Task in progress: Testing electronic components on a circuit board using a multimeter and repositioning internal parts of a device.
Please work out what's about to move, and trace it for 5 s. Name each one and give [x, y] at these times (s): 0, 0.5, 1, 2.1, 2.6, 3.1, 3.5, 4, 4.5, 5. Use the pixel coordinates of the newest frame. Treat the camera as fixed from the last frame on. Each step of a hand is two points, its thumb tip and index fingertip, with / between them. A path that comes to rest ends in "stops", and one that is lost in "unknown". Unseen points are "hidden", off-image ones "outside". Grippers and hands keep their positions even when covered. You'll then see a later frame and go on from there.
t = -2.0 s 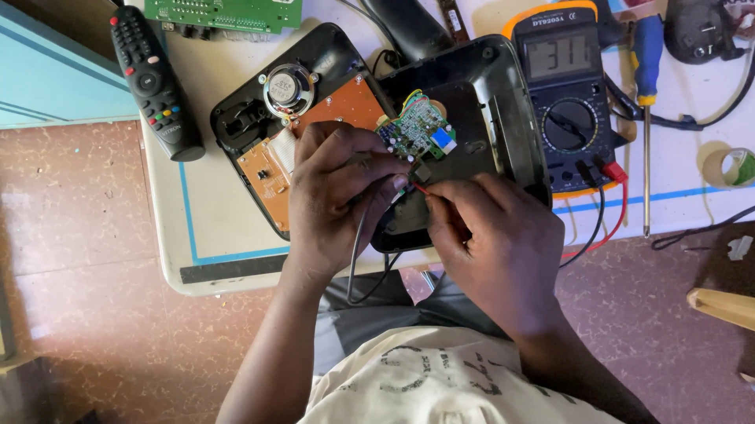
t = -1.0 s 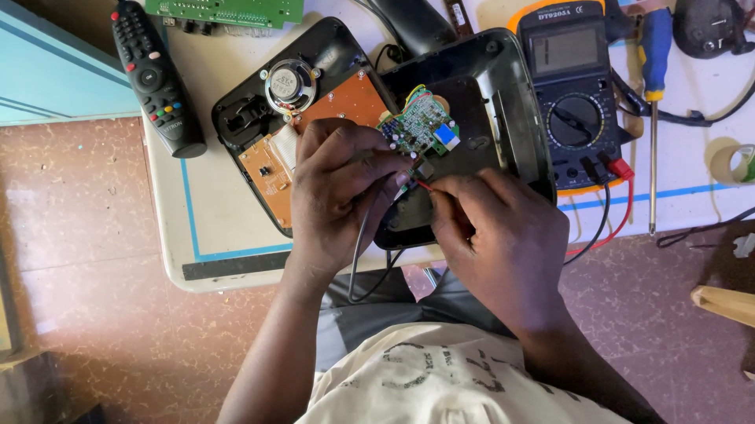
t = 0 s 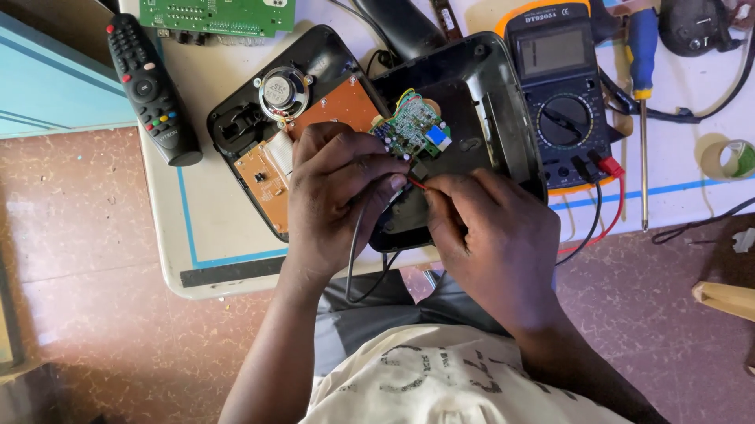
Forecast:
red multimeter test lead: [418, 185] [418, 184] [420, 185] [420, 185] [420, 187] [420, 187] [419, 185] [442, 181] [435, 162] [440, 153]
black multimeter test lead: [360, 218] [358, 216] [361, 216] [365, 216] [368, 218] [370, 215] [342, 211] [355, 212] [356, 202] [359, 188]
left hand: [401, 173]/[407, 165] [398, 172]/[406, 162] [398, 172]/[406, 160] [397, 169]/[404, 160] [398, 171]/[406, 160] [399, 170]/[408, 158] [379, 164]/[389, 157] [387, 165]/[393, 155] [380, 161]/[388, 155] [377, 154]/[391, 143]
right hand: [433, 187]/[431, 187] [431, 187]/[429, 188] [432, 187]/[428, 189] [431, 187]/[427, 188] [431, 187]/[427, 190] [431, 186]/[429, 188] [434, 189]/[428, 186] [460, 186]/[448, 176] [451, 159]/[456, 156] [460, 157]/[455, 146]

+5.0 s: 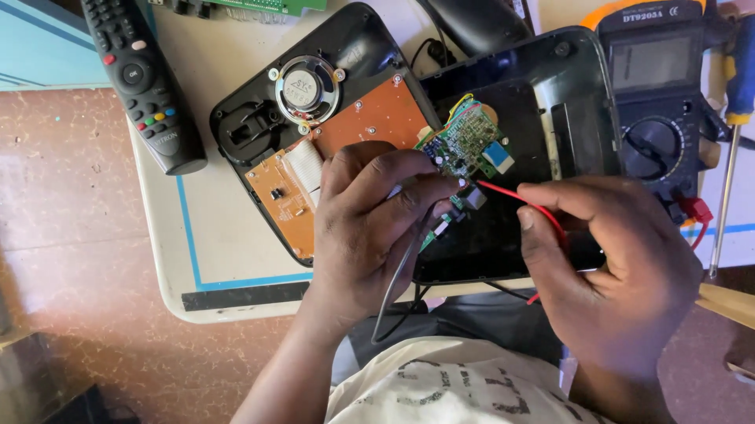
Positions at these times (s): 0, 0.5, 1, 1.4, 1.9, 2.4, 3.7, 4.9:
red multimeter test lead: [507, 192] [488, 198] [478, 203] [480, 201] [494, 213] [478, 209] stops
left hand: [442, 201]/[456, 185] [441, 202]/[453, 186] [444, 203]/[455, 187] [445, 203]/[455, 187] [452, 202]/[464, 187] [451, 201]/[463, 186] [449, 198]/[462, 185] [452, 189]/[464, 181]
right hand: [533, 199]/[530, 188] [504, 197]/[513, 197] [492, 198]/[499, 207] [502, 201]/[506, 205] [510, 218]/[517, 218] [494, 212]/[500, 210] [484, 208]/[490, 220] [490, 207]/[493, 224]

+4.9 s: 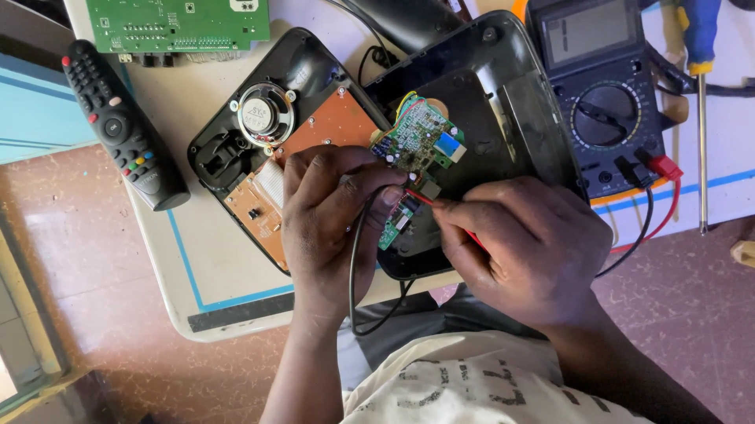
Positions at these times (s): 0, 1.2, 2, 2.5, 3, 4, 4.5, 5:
red multimeter test lead: [425, 200] [424, 202] [422, 203] [423, 202] [423, 202] [425, 204] [439, 203] [438, 220]
black multimeter test lead: [357, 233] [344, 239] [343, 237] [341, 237] [339, 237] [340, 238] [339, 241] [357, 233]
right hand: [440, 196]/[444, 212] [440, 196]/[441, 211] [437, 198]/[436, 209] [439, 197]/[437, 211] [437, 198]/[435, 209] [442, 200]/[434, 212] [450, 211]/[458, 210] [465, 227]/[459, 218]

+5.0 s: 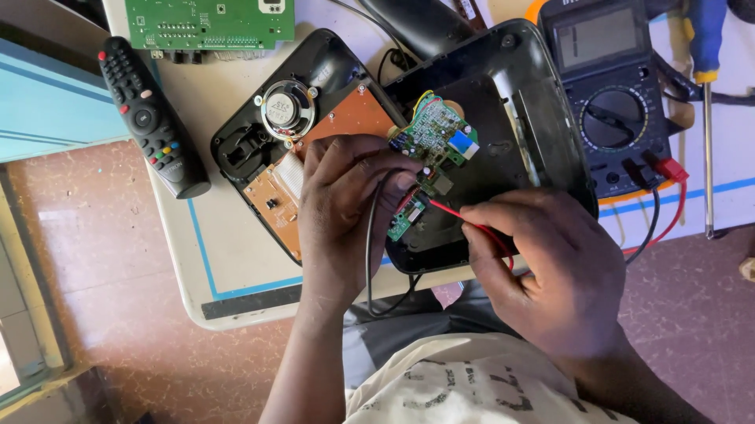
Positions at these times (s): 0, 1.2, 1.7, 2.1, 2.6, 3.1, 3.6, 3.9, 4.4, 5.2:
red multimeter test lead: [449, 211] [443, 206] [444, 208] [443, 200] [436, 197] stops
black multimeter test lead: [372, 220] [368, 228] [372, 229] [362, 227] [361, 227] [361, 227] [359, 228] [360, 230] [364, 234] [373, 241]
left hand: [409, 172]/[420, 165] [409, 181]/[423, 169] [410, 182]/[422, 175] [404, 176]/[419, 172] [402, 178]/[418, 173] [404, 177]/[419, 172] [404, 176]/[418, 171] [407, 179]/[421, 171] [406, 184]/[422, 181] [407, 185]/[421, 182]
right hand: [475, 218]/[470, 208] [456, 210]/[464, 217] [458, 209]/[463, 217] [455, 203]/[463, 211] [448, 197]/[457, 209] [451, 197]/[457, 209] stops

